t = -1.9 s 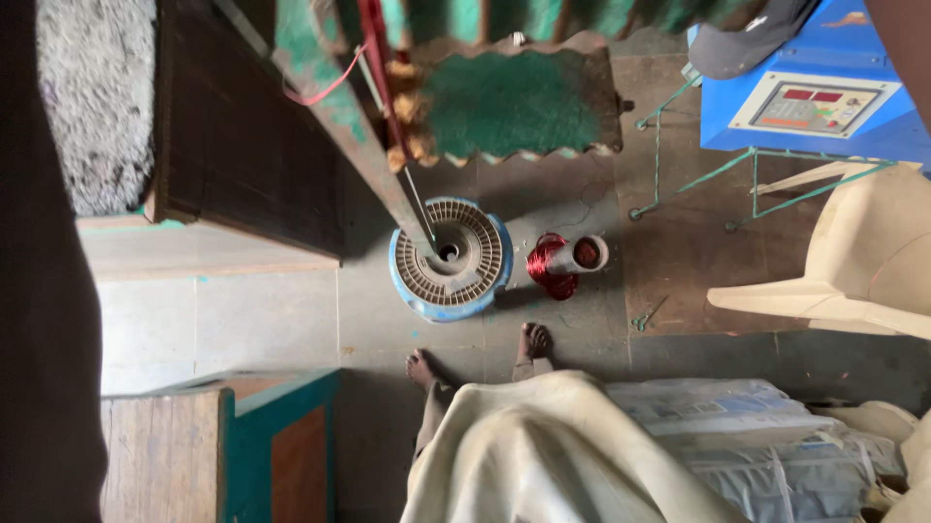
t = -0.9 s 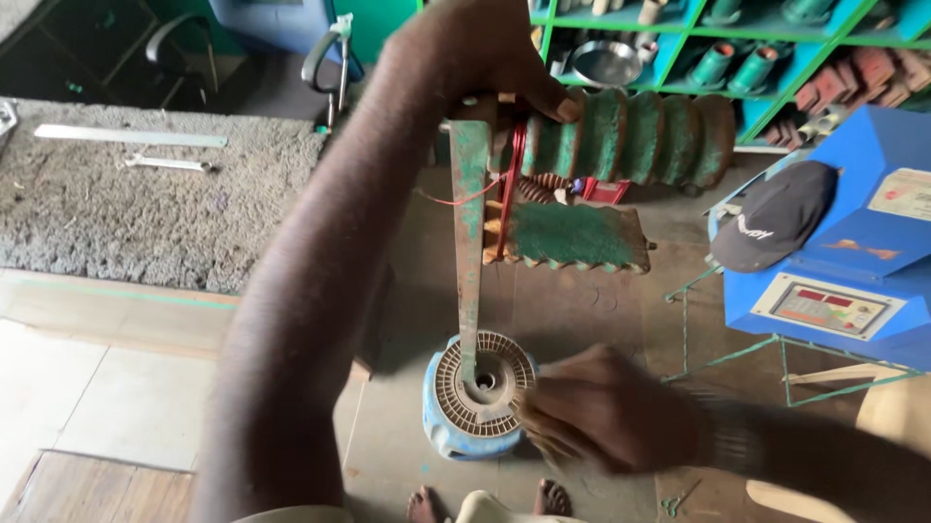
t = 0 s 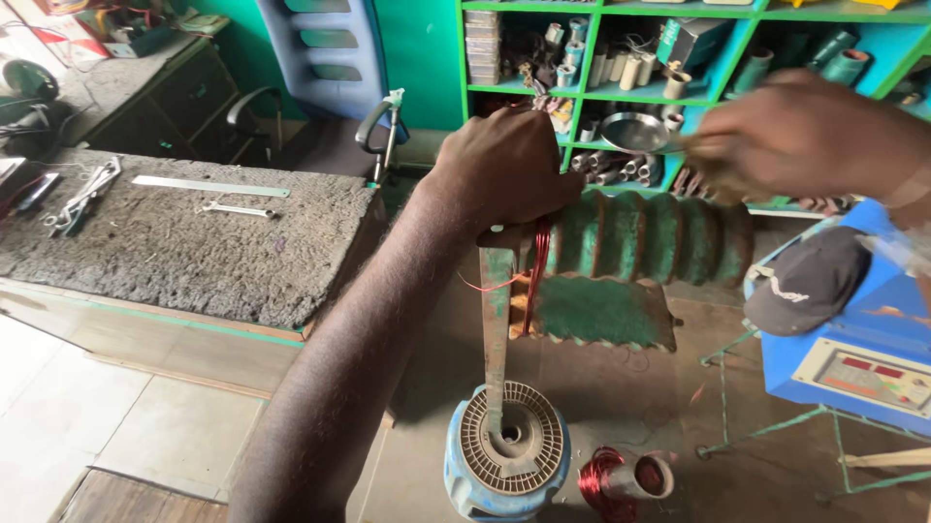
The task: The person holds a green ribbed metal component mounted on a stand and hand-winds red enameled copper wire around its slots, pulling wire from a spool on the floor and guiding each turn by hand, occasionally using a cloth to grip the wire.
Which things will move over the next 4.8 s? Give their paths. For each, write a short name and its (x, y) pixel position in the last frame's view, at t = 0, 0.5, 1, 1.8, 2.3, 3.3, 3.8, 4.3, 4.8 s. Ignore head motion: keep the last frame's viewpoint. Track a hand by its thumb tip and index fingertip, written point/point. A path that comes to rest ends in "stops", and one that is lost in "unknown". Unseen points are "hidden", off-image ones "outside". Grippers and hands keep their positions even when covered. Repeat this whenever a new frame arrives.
green ribbed coil former on metal stand: (604, 261) (615, 264) (621, 252) (619, 250) (592, 246) (637, 251) (628, 244) (616, 259) (621, 238)
red enameled copper wire: (538, 269) (537, 264) (562, 249) (548, 259) (510, 254) (569, 259) (553, 247) (535, 267) (552, 238)
small beige cloth: (710, 163) (528, 357) (646, 108) (592, 171) (689, 155) (633, 139) (603, 130) (606, 235) (610, 396)
left hand: (570, 184)/(536, 190) (582, 175)/(546, 179) (571, 125)/(573, 118) (576, 248)/(555, 182) (543, 237)/(508, 199) (583, 133)/(576, 126) (624, 178)/(559, 144) (596, 193)/(561, 167) (559, 119)/(552, 101)
right hand: (704, 150)/(696, 153) (528, 341)/(530, 337) (664, 141)/(644, 138) (591, 155)/(593, 146) (682, 177)/(682, 169) (588, 132)/(589, 114) (632, 147)/(633, 144) (556, 273)/(552, 270) (653, 388)/(656, 380)

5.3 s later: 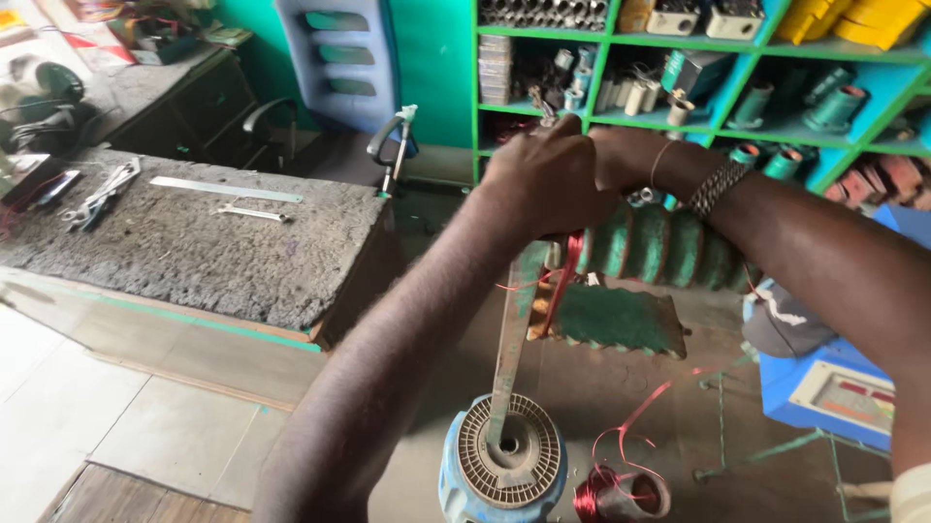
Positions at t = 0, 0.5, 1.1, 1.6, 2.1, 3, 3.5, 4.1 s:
green ribbed coil former on metal stand: (618, 273) (635, 279) (612, 253) (635, 281) (627, 272) (629, 278) (625, 275) (621, 262)
red enameled copper wire: (564, 276) (561, 289) (546, 257) (577, 284) (538, 285) (562, 288) (547, 283) (552, 255)
small beige cloth: (651, 260) (674, 173) (552, 445) (609, 91) hidden hidden (714, 120) (534, 457)
left hand: (612, 190)/(572, 170) (629, 225)/(583, 179) (590, 173)/(560, 139) (596, 178)/(591, 151) (590, 200)/(555, 167) (576, 186)/(573, 144) (615, 210)/(567, 182) (572, 160)/(570, 158)
right hand: (597, 187)/(594, 175) (670, 188)/(665, 179) (569, 456)/(576, 447) (624, 101)/(609, 99) (554, 302)/(557, 301) (590, 158)/(571, 149) (718, 140)/(696, 126) (558, 460)/(526, 445)

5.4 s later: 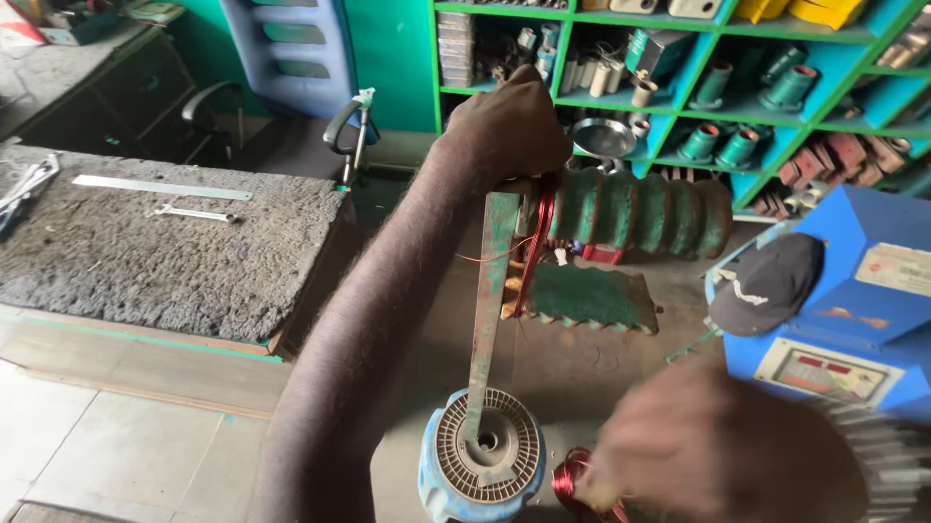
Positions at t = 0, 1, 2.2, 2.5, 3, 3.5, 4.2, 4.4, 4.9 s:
green ribbed coil former on metal stand: (599, 240) (598, 251) (622, 288) (616, 275) (589, 259) (558, 233) (542, 239) (547, 238) (536, 237)
red enameled copper wire: (538, 235) (536, 246) (514, 289) (523, 261) (526, 242) (501, 233) (489, 247) stops
small beige cloth: (596, 487) hidden hidden (516, 362) (533, 363) (520, 339) (513, 354) (514, 352) (515, 363)
left hand: (559, 146)/(541, 127) (564, 163)/(537, 155) (580, 205)/(544, 194) (568, 187)/(541, 183) (561, 156)/(549, 169) unknown
right hand: (642, 437)/(609, 419) (626, 505)/(586, 487) (559, 267)/(552, 259) (516, 350)/(509, 354) (548, 306)/(517, 348) (521, 284)/(505, 324) (511, 297)/(495, 340) (512, 296)/(498, 339) (504, 309)/(494, 350)

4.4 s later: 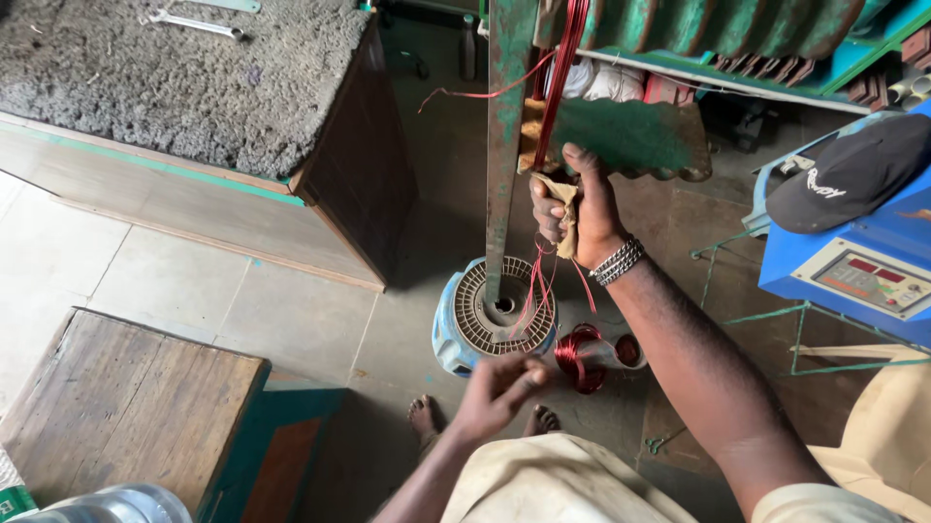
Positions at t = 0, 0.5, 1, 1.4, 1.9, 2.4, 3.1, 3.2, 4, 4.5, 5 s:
green ribbed coil former on metal stand: (633, 70) (618, 66) (652, 48) (710, 61) (685, 59) (691, 58) (700, 62) (706, 62) (703, 52) stops
red enameled copper wire: (561, 73) (556, 74) (585, 89) (633, 101) (623, 90) (629, 84) (622, 108) (624, 107) (627, 103) (620, 107) (617, 101)
small beige cloth: (563, 211) (562, 223) (578, 211) (610, 226) (605, 217) (604, 216) (607, 227) stops
left hand: (542, 373)/(547, 367) (479, 248)/(479, 237) (482, 243)/(488, 242) (543, 263)/(557, 244) (398, 438)/(389, 415) (582, 292)/(568, 271) (379, 302)/(384, 317) (370, 323)/(380, 333) (597, 291)/(577, 256) (585, 324)/(577, 308) (571, 311)/(549, 301)
right hand: (573, 144)/(546, 195) (560, 159)/(539, 207) (584, 146)/(562, 194) (621, 157)/(590, 206) (615, 147)/(586, 198) (615, 147)/(585, 198) (617, 161)/(588, 208) stops

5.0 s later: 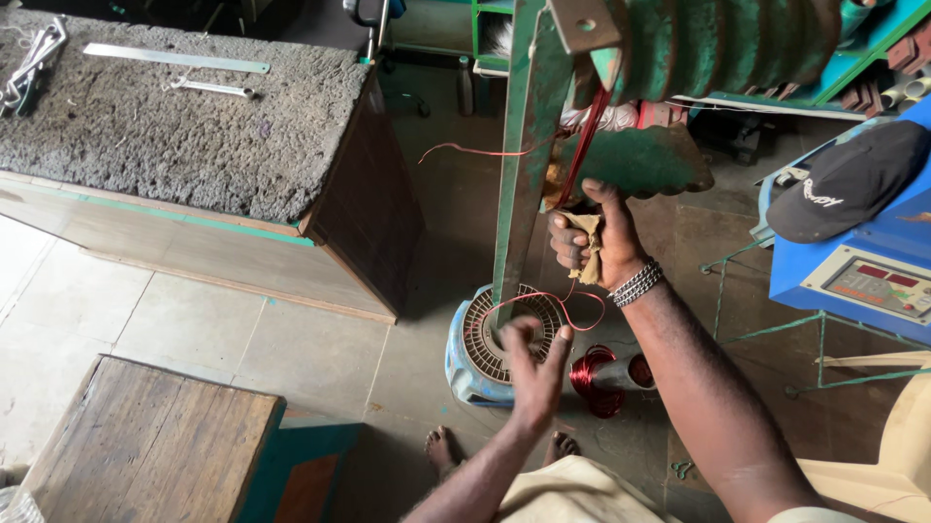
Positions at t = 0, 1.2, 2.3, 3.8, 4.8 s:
green ribbed coil former on metal stand: (655, 84) (634, 88) (637, 102) (666, 143) (666, 112)
red enameled copper wire: (589, 131) (576, 103) (549, 122) (580, 165) (600, 97)
small beige cloth: (586, 244) (575, 248) (541, 241) hidden (638, 350)
left hand: (565, 328)/(544, 321) (611, 438)/(606, 433) (618, 64)/(556, 32) (605, 18)/outside outside
right hand: (592, 180)/(568, 226) (576, 187)/(557, 230) (566, 204)/(535, 230) outside (663, 345)/(649, 322)

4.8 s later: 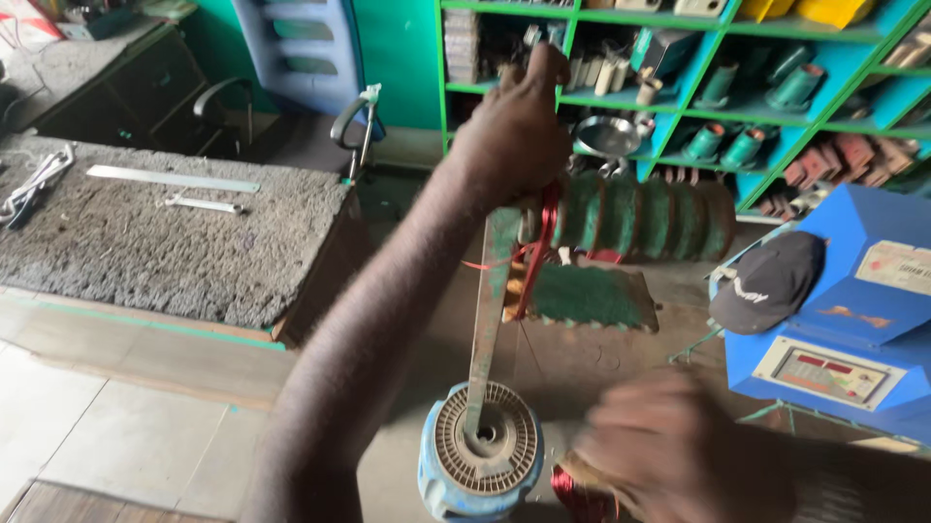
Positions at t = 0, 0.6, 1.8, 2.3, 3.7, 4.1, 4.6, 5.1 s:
green ribbed coil former on metal stand: (604, 244) (602, 268) (614, 267) (584, 251) (569, 240) (594, 227) (613, 237) (611, 253)
red enameled copper wire: (540, 247) (535, 295) hidden (505, 282) (489, 271) (526, 242) (554, 245) (542, 265)
small beige cloth: (589, 468) hidden hidden hidden hidden (567, 467) (566, 461) (686, 464)
left hand: (553, 132)/(558, 68) (558, 193)/(575, 109) (568, 158)/(581, 66) (507, 162)/(528, 61) (518, 238)/(516, 176) (547, 217)/(527, 179) (570, 225)/(561, 177) (574, 227)/(573, 161)
right hand: (612, 462)/(595, 440) (544, 159)/(544, 140) unknown

